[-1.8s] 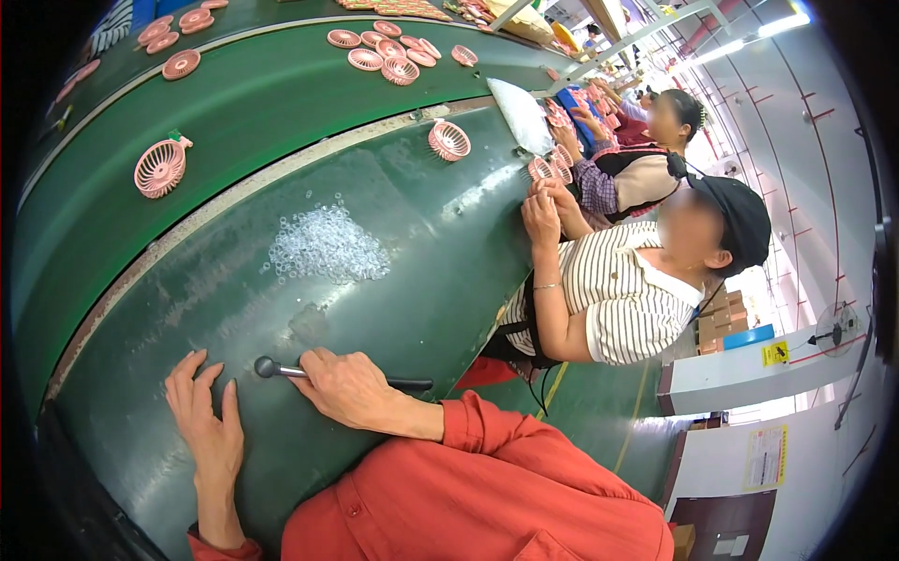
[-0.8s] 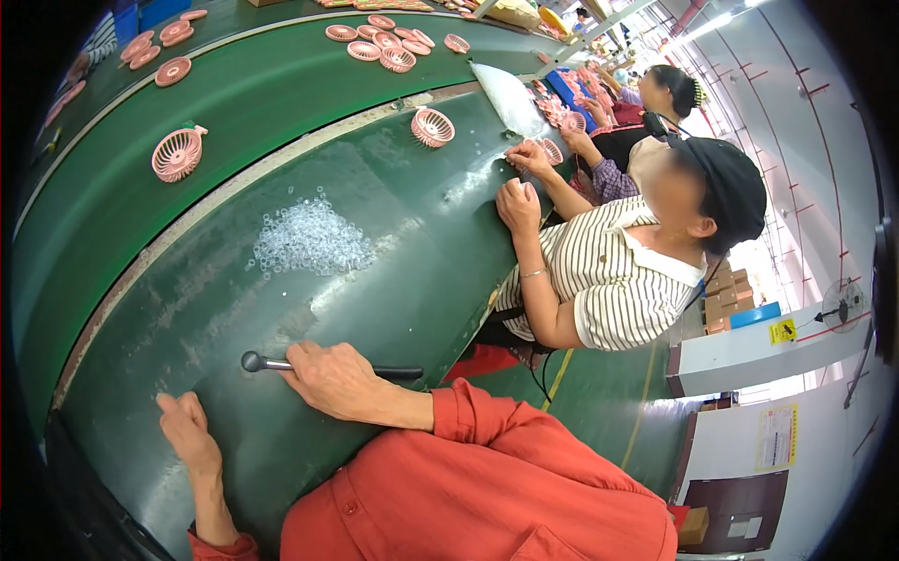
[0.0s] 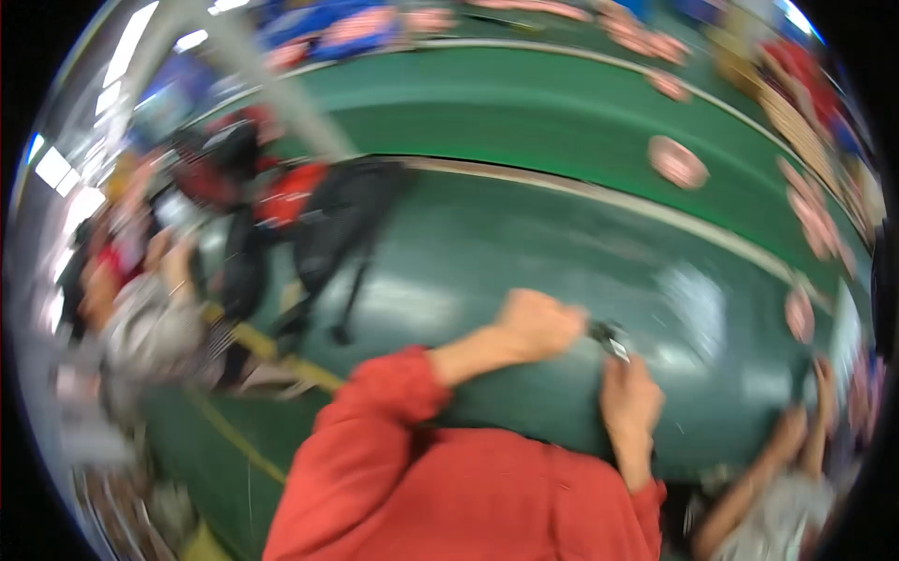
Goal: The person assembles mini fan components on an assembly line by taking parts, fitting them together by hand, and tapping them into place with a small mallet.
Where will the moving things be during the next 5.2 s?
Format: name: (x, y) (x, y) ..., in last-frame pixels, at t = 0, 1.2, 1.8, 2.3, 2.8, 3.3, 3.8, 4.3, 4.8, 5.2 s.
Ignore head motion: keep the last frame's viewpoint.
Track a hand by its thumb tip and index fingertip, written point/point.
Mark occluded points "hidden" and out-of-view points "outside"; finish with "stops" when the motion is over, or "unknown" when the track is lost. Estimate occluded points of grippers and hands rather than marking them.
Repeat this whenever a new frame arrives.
small mallet with black handle and yellow tip: (622, 365) (747, 480) (636, 458) (642, 468) (623, 499) (603, 509) (616, 513) (667, 503) (657, 500) (649, 500)
left hand: (568, 323)/(553, 326) (718, 356)/(717, 348) unknown
right hand: (610, 361)/(621, 367) (777, 463)/(742, 490) (721, 500)/(646, 493) (731, 502)/(660, 504) outside/(638, 549) outside outside outside outside outside

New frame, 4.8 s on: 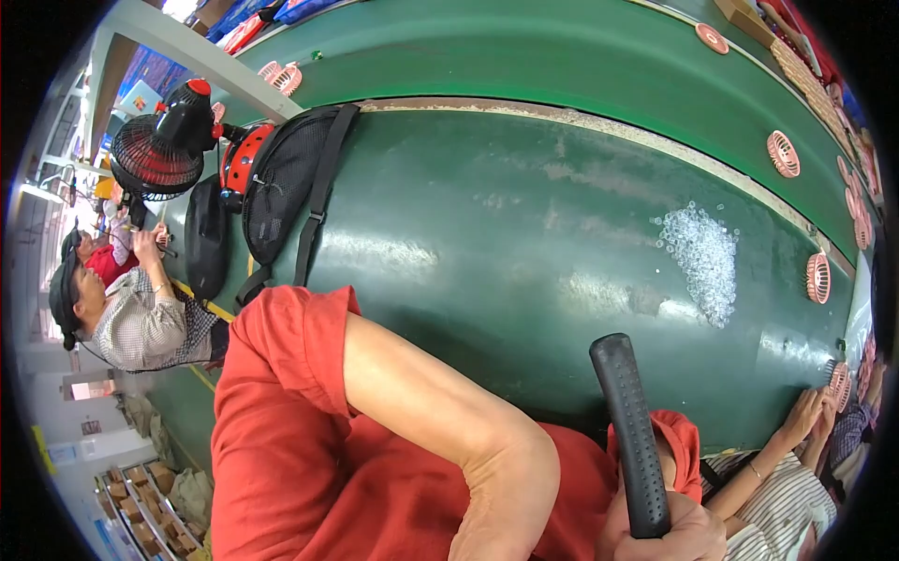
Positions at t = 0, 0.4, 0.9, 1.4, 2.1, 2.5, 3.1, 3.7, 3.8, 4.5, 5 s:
small mallet with black handle and yellow tip: (648, 505) (639, 505) (638, 507) (641, 509) (667, 542) (744, 529) (752, 517) (772, 504) (771, 508) stops
pile of small clear plastic rings: (701, 258) (701, 258) (701, 258) (701, 258) (701, 258) (701, 258) (738, 275) (727, 269) (728, 270) (730, 276) (727, 280)
left hand: outside (428, 559)/outside outside outside (531, 508)/(507, 559) (680, 332)/(720, 281) (694, 321)/(720, 280) (663, 343)/(696, 294) (657, 349)/(691, 300) (686, 321)/(705, 251) (676, 365)/(705, 295)

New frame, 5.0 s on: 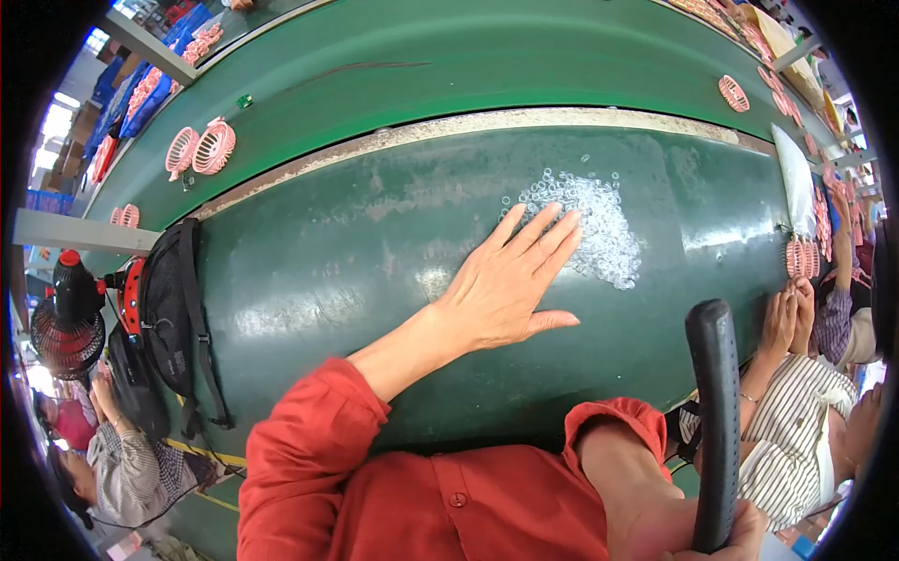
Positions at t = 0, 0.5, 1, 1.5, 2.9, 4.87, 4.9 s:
small mallet with black handle and yellow tip: (716, 512) (722, 511) (718, 506) (718, 504) (713, 510) (518, 364) (520, 364)
pink fan guard with wired circuit board: (214, 147) (214, 147) (214, 147) (214, 147) (214, 147) (333, 77) (320, 80)
left hand: (572, 322)/(578, 233) (534, 353)/(547, 268) (558, 285)/(555, 197) (534, 337)/(523, 243) (518, 322)/(489, 242) (378, 110)/(374, 97) (388, 104)/(381, 95)
right hand: outside outside outside outside outside (465, 316)/(478, 355) (473, 312)/(481, 353)

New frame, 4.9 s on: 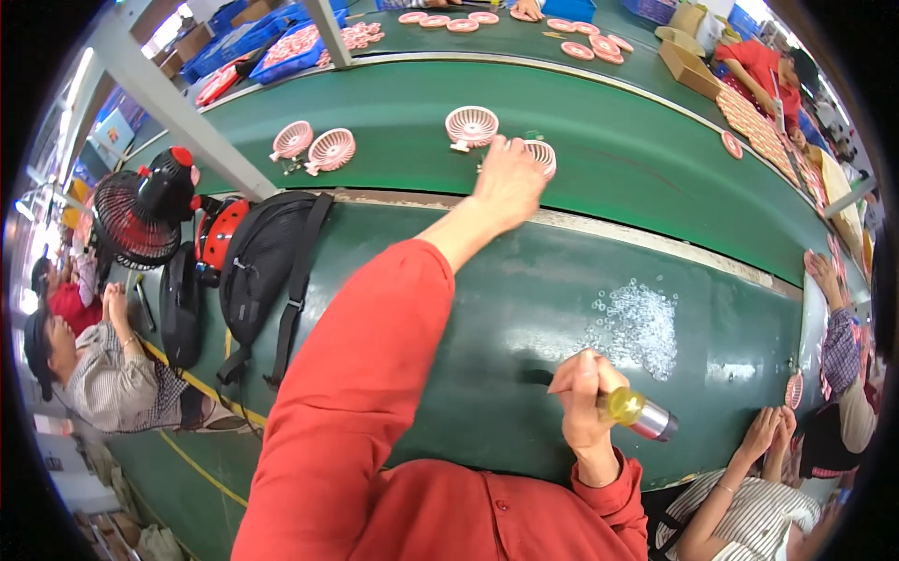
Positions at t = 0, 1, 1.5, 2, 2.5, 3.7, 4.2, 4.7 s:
small mallet with black handle and yellow tip: (594, 397) (586, 356) (568, 342) (540, 396) (550, 403) (575, 364) (574, 412) (593, 377)
pink fan guard with wired circuit board: (532, 160) (499, 394) (493, 391) (493, 356) (502, 349) (477, 404) (474, 375) (464, 384)
left hand: (526, 182)/(523, 173) (485, 362)/(501, 365) (512, 389)/(526, 387) (497, 365)/(515, 369) (504, 368)/(495, 349) (503, 421)/(514, 395) (486, 402)/(496, 382) (476, 412)/(468, 359)
right hand: (574, 355)/(566, 386) (559, 336)/(546, 337) (536, 322)/(535, 335) (507, 409)/(511, 393) (531, 407)/(536, 391) (540, 362)/(546, 365) (559, 395)/(563, 377) (580, 362)/(589, 361)

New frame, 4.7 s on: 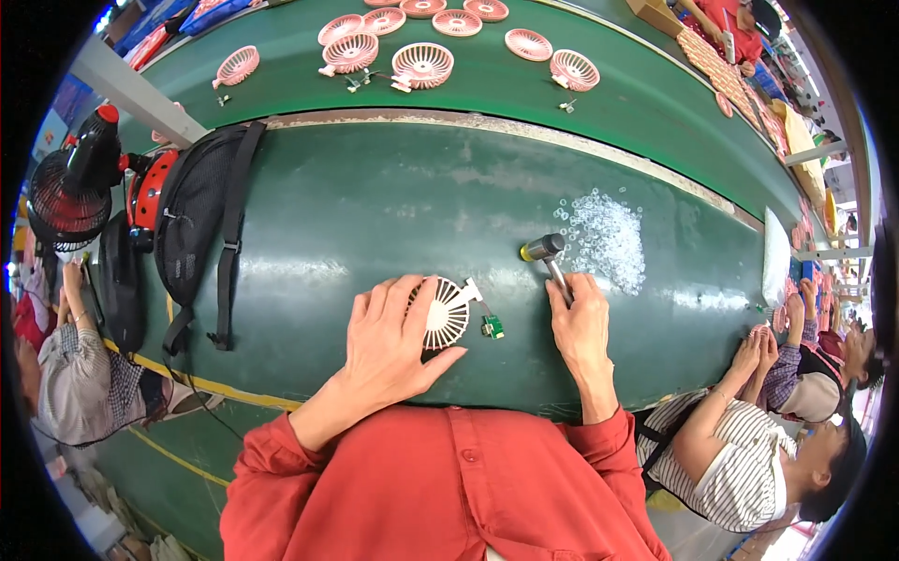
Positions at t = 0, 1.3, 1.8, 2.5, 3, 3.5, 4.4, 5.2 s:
small mallet with black handle and yellow tip: (569, 302) (542, 311) (548, 302) (579, 331) (596, 287) (556, 265) (519, 255) (482, 299)
pink fan guard with wired circuit board: (435, 311) (464, 328) (460, 305) (313, 55) stops
pink fan guard with wired circuit board: (423, 65) (423, 65) (423, 65) (513, 74) (542, 152) (497, 217) (428, 221) (380, 197)
left hand: (447, 346)/(434, 285) (473, 353)/(467, 278) (462, 316)/(443, 265) (500, 116)/(507, 76) (514, 219)/(517, 188) (454, 314)/(448, 269) (418, 256)/(445, 255) (394, 243)/(395, 246)
right hand: (554, 286)/(564, 285) (510, 303)/(498, 291) (515, 291)/(513, 280) (567, 309)/(557, 302) (596, 257)/(580, 237) (549, 232)/(532, 230) (487, 234)/(485, 223) (436, 289)/(432, 288)

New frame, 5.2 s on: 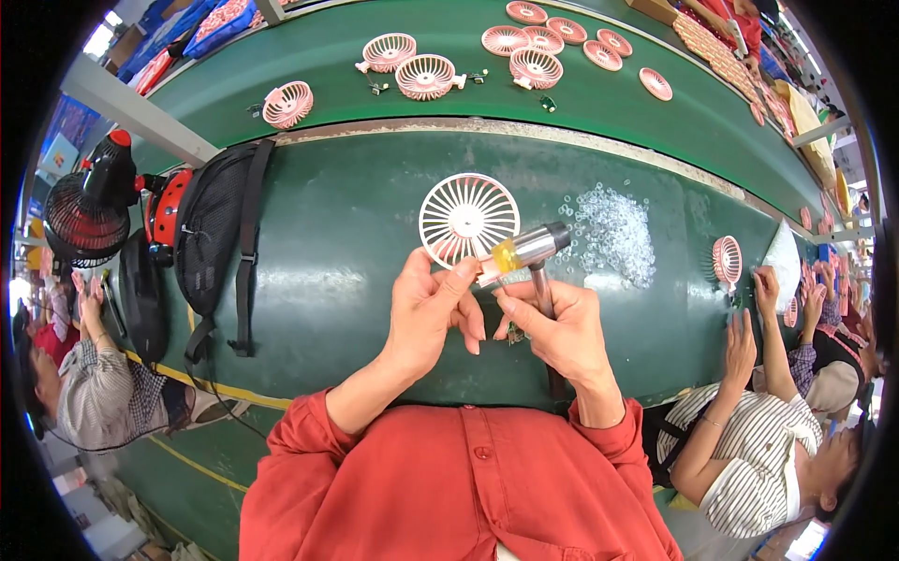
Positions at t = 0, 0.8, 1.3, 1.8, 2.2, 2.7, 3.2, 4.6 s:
small mallet with black handle and yellow tip: (546, 309) (510, 343) (500, 353) (537, 341) (499, 353) (538, 343) (505, 331) (526, 286)
pink fan guard with wired circuit board: (469, 222) (456, 231) (483, 258) (453, 247) (474, 270) (444, 249) (429, 230) (456, 304)
pink fan guard with wired circuit board: (288, 104) (288, 104) (288, 104) (288, 104) (288, 104) (288, 104) (288, 104) (381, 140)
left hand: (466, 259)/(460, 260) (463, 290)/(436, 234) (463, 331)/(421, 242) (444, 297)/(401, 226) (450, 320)/(438, 254) (440, 297)/(410, 234) (431, 279)/(398, 226) (414, 181)/(418, 158)
right hand: (505, 301)/(498, 299) (488, 328)/(487, 294) (487, 340)/(473, 299) (509, 320)/(509, 302) (487, 339)/(464, 305) (502, 311)/(500, 307) (468, 314)/(475, 294) (497, 267)/(502, 277)

